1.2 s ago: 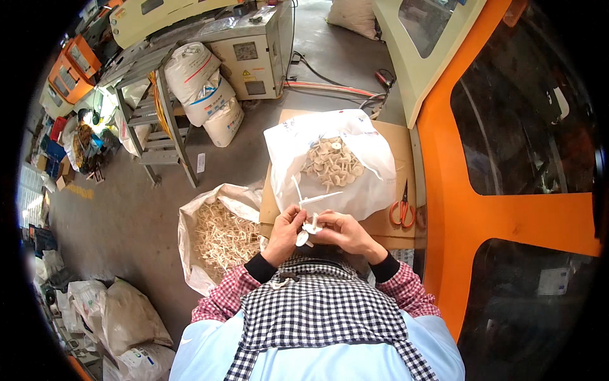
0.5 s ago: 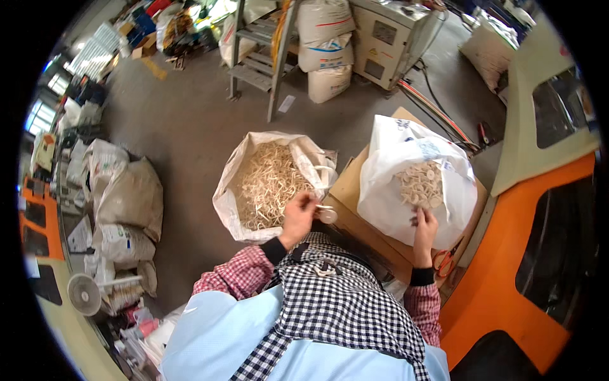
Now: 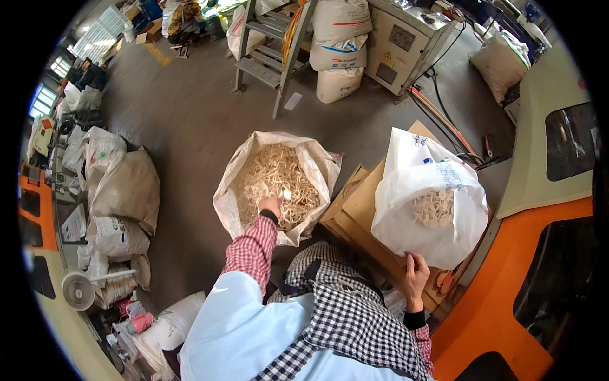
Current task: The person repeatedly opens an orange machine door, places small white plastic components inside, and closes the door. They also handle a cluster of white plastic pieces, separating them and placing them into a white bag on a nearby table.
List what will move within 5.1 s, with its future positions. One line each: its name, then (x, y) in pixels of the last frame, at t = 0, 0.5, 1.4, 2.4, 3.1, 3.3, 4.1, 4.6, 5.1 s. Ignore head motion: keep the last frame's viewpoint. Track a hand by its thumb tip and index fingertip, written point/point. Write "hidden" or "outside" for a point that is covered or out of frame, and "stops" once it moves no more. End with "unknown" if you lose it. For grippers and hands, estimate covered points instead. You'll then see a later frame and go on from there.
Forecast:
left hand: (276, 196)/(274, 197) (302, 202)/(303, 204) (379, 360)/(388, 366) outside (465, 369)/(473, 365) (489, 342)/(496, 333) (512, 327)/(519, 316) outside/(454, 380) outside
right hand: (411, 256)/(408, 255) (403, 261)/(402, 260) (376, 314)/(382, 316) (370, 348)/(368, 350) outside outside outside stops

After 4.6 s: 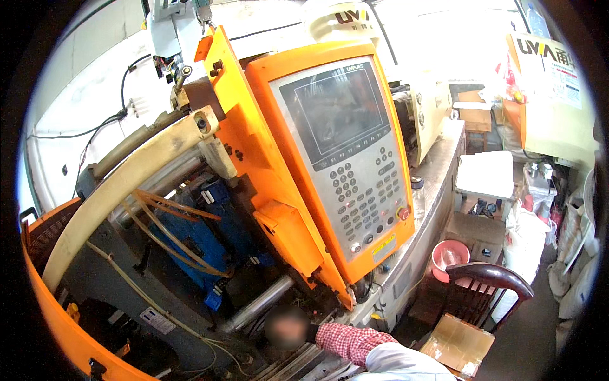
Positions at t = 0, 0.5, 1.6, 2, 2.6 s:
handful of small metal inserts: hidden hidden (279, 345) (281, 345) (275, 363)
left hand: outside (277, 357)/(277, 357) (276, 344)/(280, 343) (274, 347)/(279, 341) (270, 361)/(275, 355)
right hand: (278, 335)/(282, 335) (280, 333)/(285, 334) (282, 339)/(276, 338) (281, 332)/(276, 330) (277, 354)/(273, 350)

